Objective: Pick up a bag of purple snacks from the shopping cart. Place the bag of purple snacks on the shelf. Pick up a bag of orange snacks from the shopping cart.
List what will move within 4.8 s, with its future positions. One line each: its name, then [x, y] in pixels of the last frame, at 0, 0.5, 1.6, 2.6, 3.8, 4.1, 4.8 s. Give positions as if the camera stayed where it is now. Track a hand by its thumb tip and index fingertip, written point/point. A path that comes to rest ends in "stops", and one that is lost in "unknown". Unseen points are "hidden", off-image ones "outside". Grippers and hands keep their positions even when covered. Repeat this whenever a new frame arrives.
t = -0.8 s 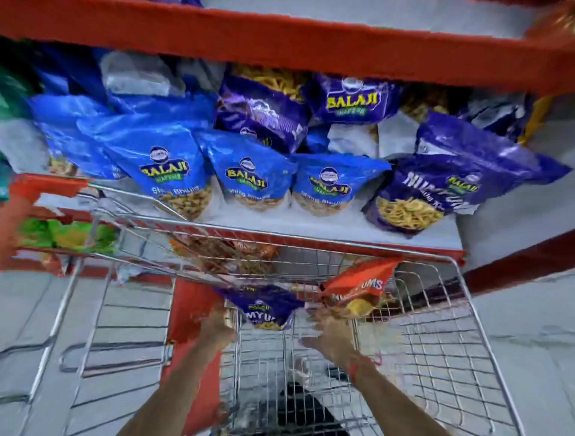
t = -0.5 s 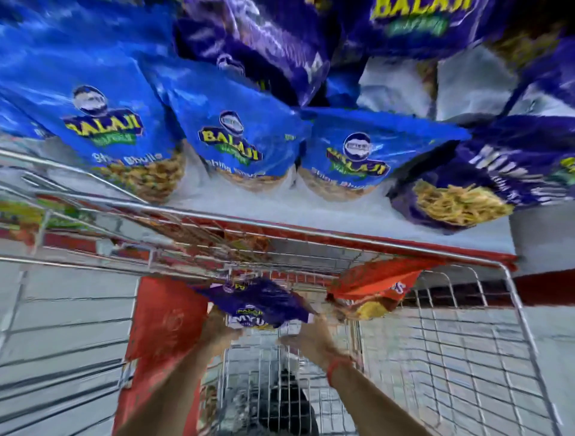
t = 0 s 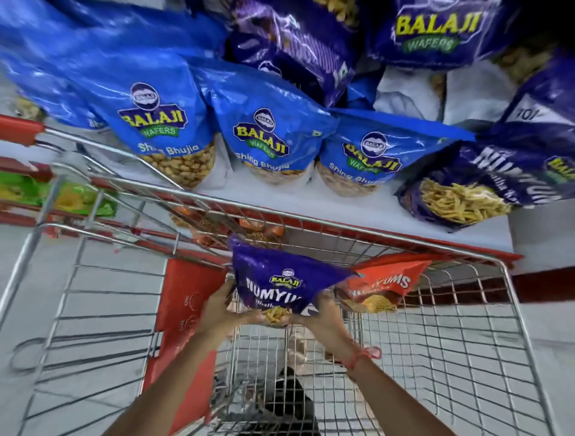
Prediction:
purple Numyums snack bag: [282, 284] [294, 239] hidden hidden hidden hidden hidden
orange Numyums snack bag: [385, 283] [385, 283] [385, 283] [385, 283] [385, 283] [385, 283] [368, 283]
left hand: [269, 320]/[249, 283] [265, 344]/[246, 275] unknown
right hand: [279, 320]/[292, 301] [315, 324]/[322, 274] outside unknown

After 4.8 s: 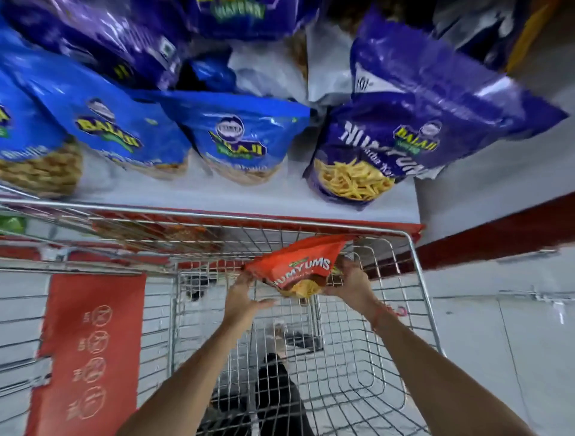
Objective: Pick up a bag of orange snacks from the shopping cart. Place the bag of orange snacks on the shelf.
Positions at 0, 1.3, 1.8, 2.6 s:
right hand: [316, 295]/[328, 263] [281, 267]/[343, 130] unknown

